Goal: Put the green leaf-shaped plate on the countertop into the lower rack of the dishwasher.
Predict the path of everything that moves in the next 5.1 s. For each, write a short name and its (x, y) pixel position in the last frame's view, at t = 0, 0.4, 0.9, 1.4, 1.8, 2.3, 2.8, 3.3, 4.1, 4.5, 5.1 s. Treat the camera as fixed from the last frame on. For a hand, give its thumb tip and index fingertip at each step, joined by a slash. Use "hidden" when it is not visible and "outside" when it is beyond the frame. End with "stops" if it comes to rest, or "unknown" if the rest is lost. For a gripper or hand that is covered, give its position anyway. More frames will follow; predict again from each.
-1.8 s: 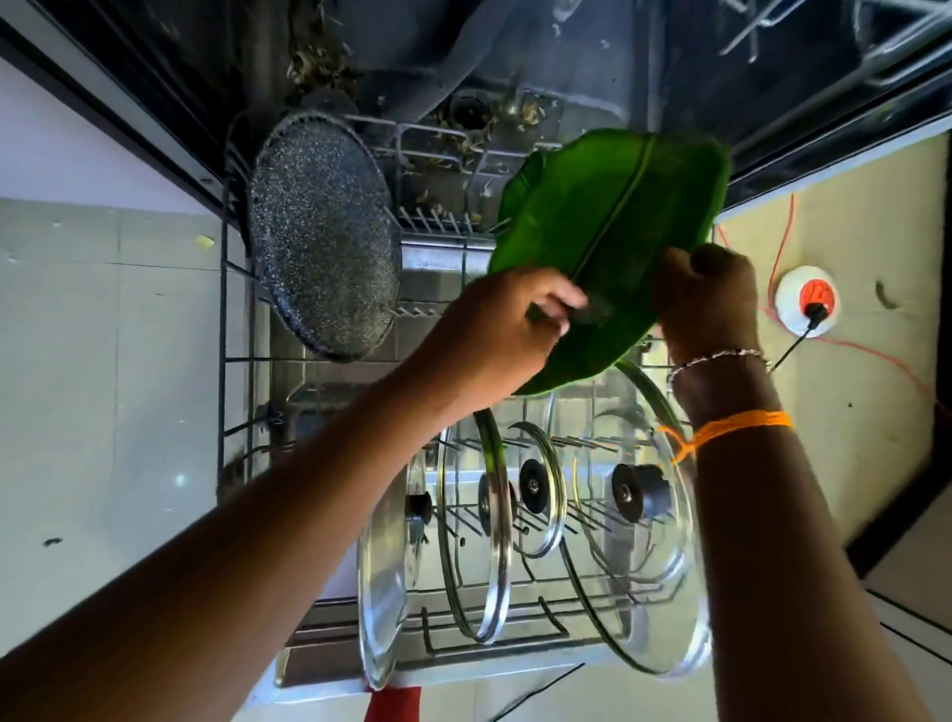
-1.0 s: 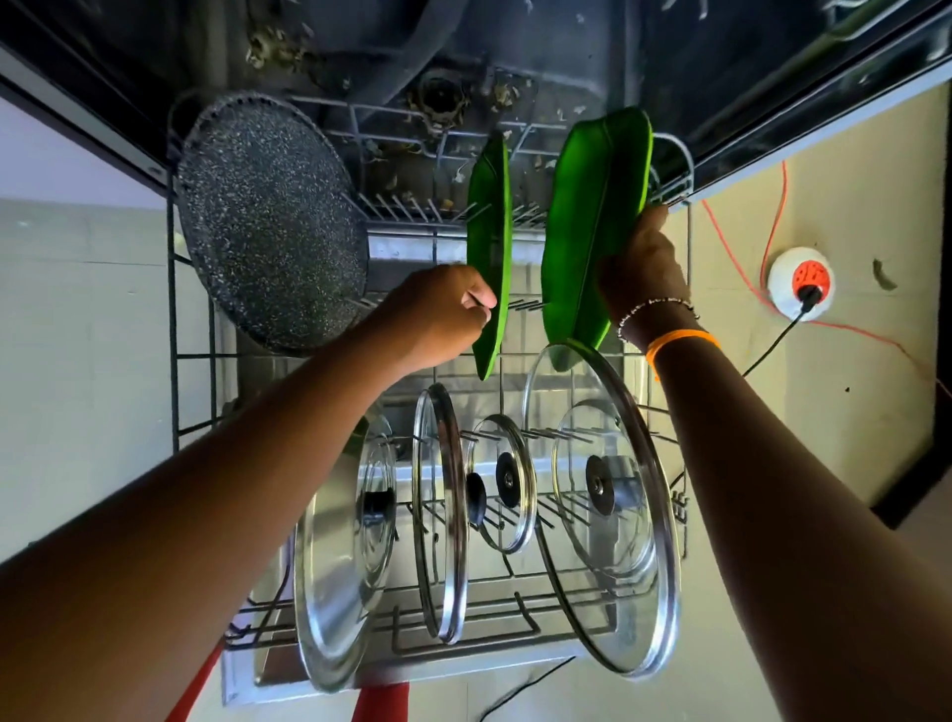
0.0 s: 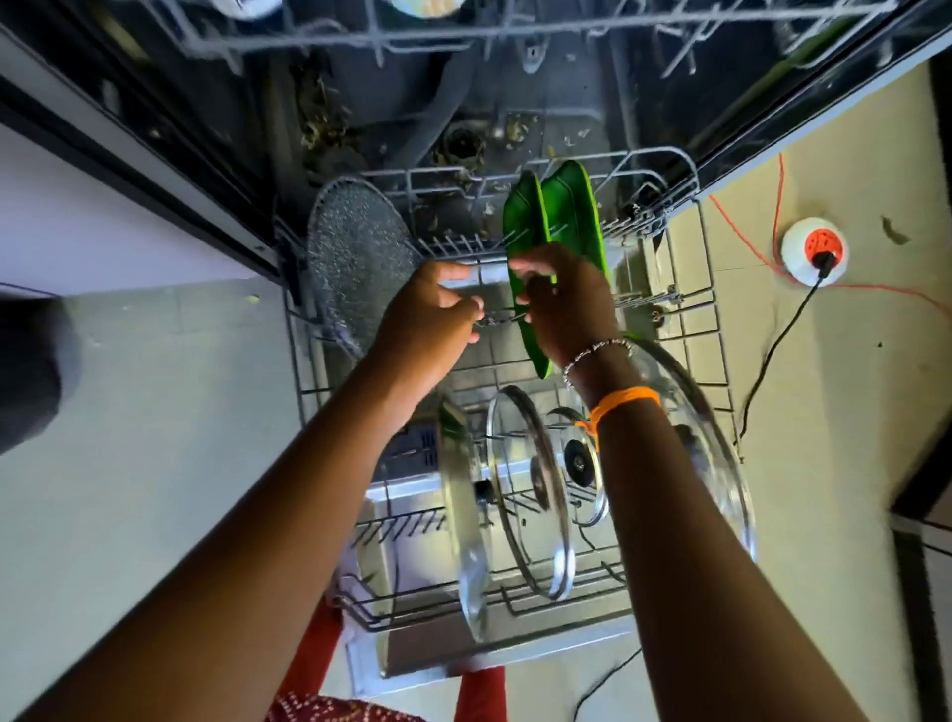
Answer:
left hand: (472, 292)/(473, 268) (238, 312)/(268, 273) unknown
right hand: (534, 277)/(512, 262) (285, 270)/(269, 287) unknown

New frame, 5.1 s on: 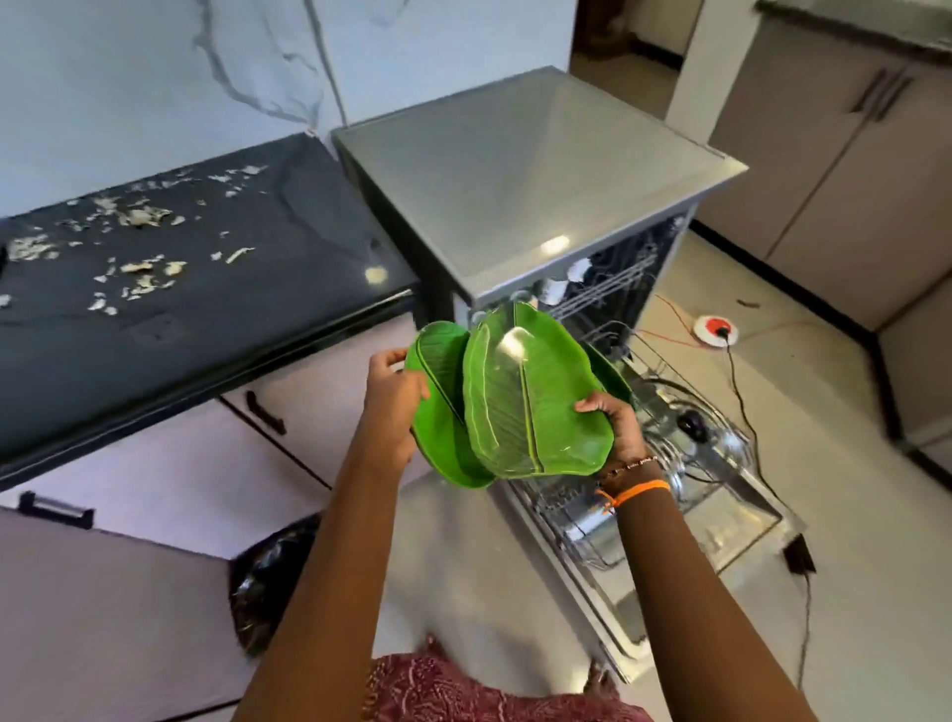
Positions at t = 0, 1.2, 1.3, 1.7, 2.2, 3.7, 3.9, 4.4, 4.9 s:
green wavy-edged leaf plate: (533, 393) (688, 349) (685, 342) (657, 343) (629, 354) (620, 363) stops
round green leaf-pattern plate: (443, 405) (607, 379) (607, 371) (606, 366) (606, 381) (605, 369) (634, 354) (661, 340) (635, 349)
left hand: (420, 398)/(413, 354) (596, 366)/(587, 332) (596, 365)/(586, 330) (602, 363)/(584, 336) (599, 377)/(588, 349) (587, 368)/(577, 350) (609, 343)/(613, 340) (644, 356)/(644, 356) (636, 357)/(625, 355)
right hand: (571, 409)/(550, 381) (718, 349)/(709, 353) (711, 339)/(707, 341) (670, 340)/(667, 337) (643, 355)/(634, 338) (631, 347)/(630, 348) (658, 349)/(650, 346) (681, 344)/(675, 324) (653, 346)/(643, 329)

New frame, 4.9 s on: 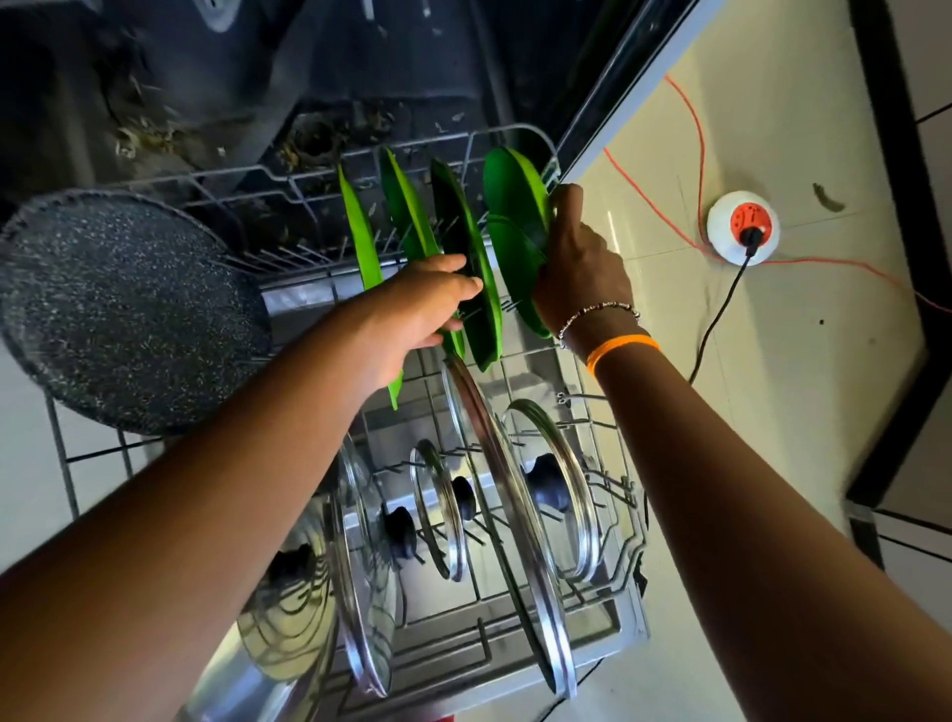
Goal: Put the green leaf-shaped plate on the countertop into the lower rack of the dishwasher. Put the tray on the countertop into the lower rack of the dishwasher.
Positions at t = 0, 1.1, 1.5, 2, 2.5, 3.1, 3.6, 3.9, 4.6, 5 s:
round green leaf-pattern plate: (521, 238) (474, 263) stops
left hand: (480, 279)/(471, 251) (58, 321)/(86, 299) unknown
right hand: (563, 254)/(564, 189) (180, 368)/(163, 340) unknown

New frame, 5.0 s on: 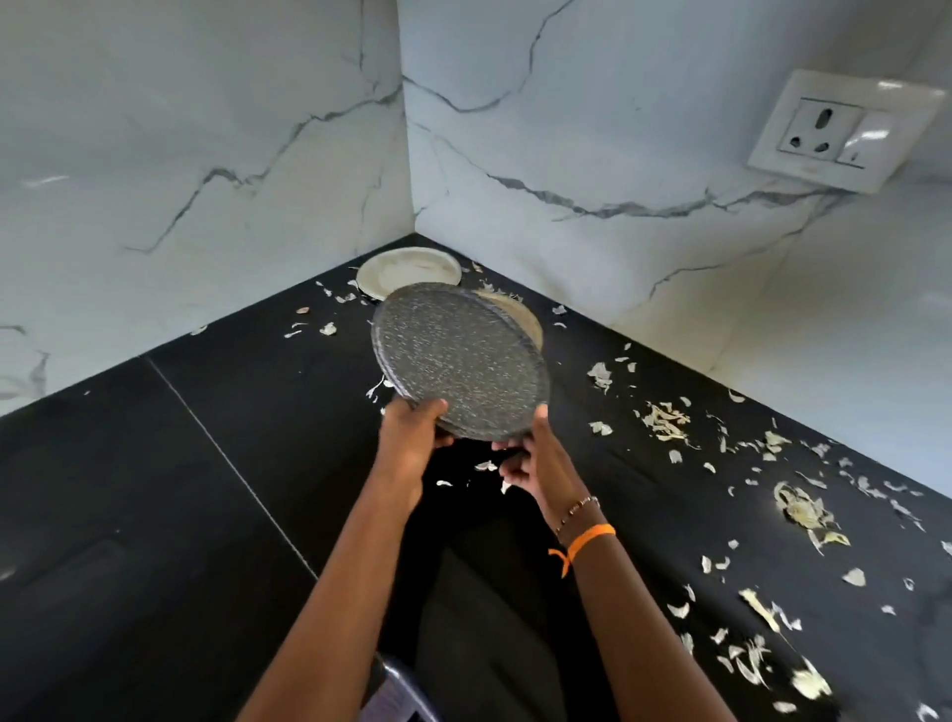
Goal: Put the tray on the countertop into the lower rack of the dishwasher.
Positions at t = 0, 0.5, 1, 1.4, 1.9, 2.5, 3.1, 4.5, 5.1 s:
gray speckled round tray: (460, 362) (386, 392) (401, 399) (424, 415) (425, 395) (473, 467) outside outside outside
tan speckled round tray: (518, 317) (479, 333) (504, 357) (534, 406) (568, 382) (653, 516) hidden hidden outside
left hand: (441, 401)/(445, 391) (342, 405)/(348, 406) (355, 413)/(360, 414) (385, 429)/(396, 431) (382, 417)/(396, 415) (396, 503)/(391, 552) outside unknown
right hand: (534, 406)/(499, 426) (512, 366)/(516, 374) (534, 379)/(563, 380) (591, 411)/(610, 411) (609, 383)/(621, 382) (737, 579)/(772, 629) unknown

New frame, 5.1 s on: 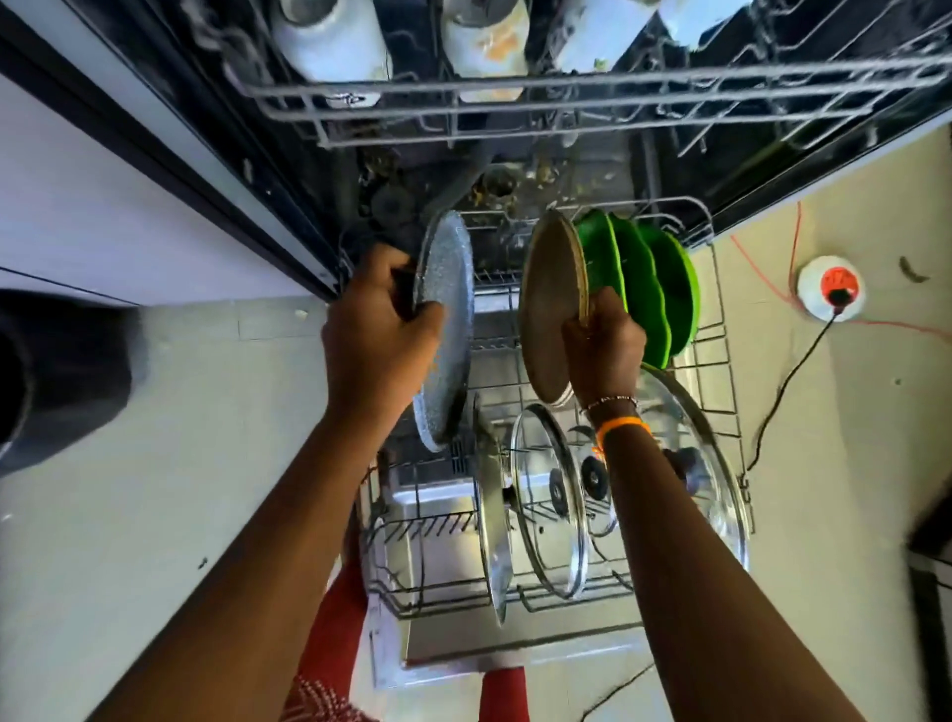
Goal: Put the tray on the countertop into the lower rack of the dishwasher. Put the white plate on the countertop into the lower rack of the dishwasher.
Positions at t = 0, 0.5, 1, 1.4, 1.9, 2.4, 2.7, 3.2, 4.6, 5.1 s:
gray speckled round tray: (443, 330) (431, 310) (409, 309) (508, 322) (531, 297) (513, 294) (504, 293) (504, 300) hidden hidden
tan speckled round tray: (553, 307) (559, 297) (563, 282) stops
left hand: (430, 298)/(414, 269) (388, 279)/(378, 265) (320, 298)/(328, 295) (412, 352)/(411, 345) (409, 355)/(428, 348) (413, 366)/(435, 362) stops
right hand: (574, 321)/(581, 326) (608, 304)/(609, 290) (494, 347)/(527, 332) (581, 333)/(580, 329) (556, 304)/(565, 298) (535, 290)/(538, 278) (521, 286)/(529, 276) (518, 296)/(526, 282) unknown

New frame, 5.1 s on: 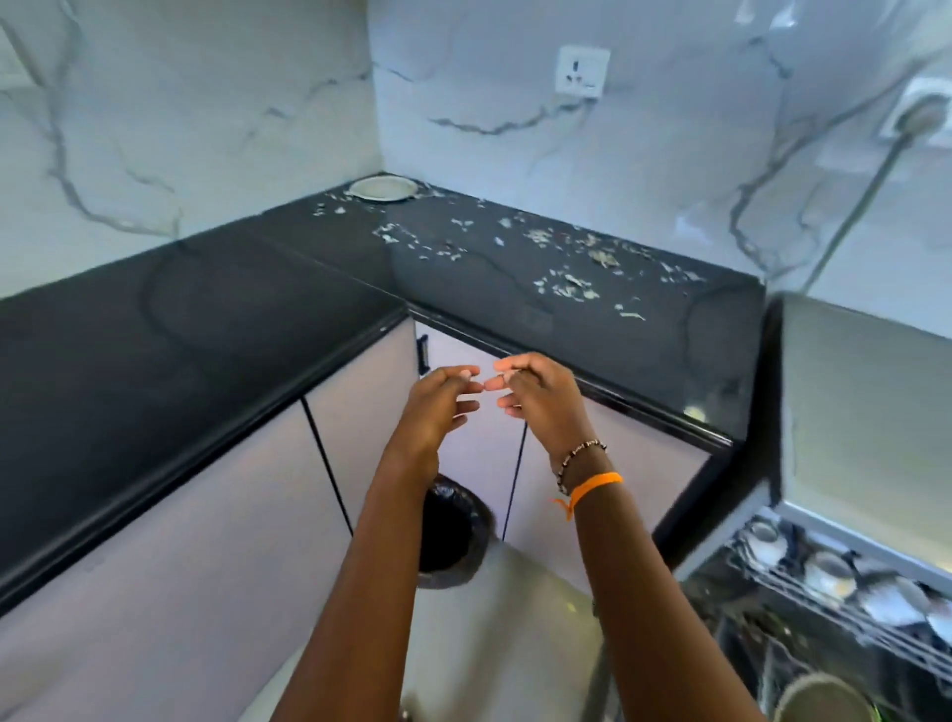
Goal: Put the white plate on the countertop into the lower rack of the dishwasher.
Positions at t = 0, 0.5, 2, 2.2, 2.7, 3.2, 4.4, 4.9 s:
white round plate: (382, 188) (382, 188) (373, 159) (383, 173) (410, 147) (480, 164) (598, 399) (817, 713)
left hand: (464, 370)/(482, 368) (361, 266)/(376, 266) (405, 231)/(365, 207) (405, 230)/(365, 205) (389, 178)/(379, 183) (445, 196)/(444, 198) (537, 401)/(542, 414) (674, 640)/(680, 631)
right hand: (518, 378)/(495, 370) (408, 290)/(397, 290) (390, 190)/(397, 198) (414, 203)/(426, 196) (439, 199)/(439, 188) (501, 218)/(505, 214) (634, 482)/(646, 470) outside

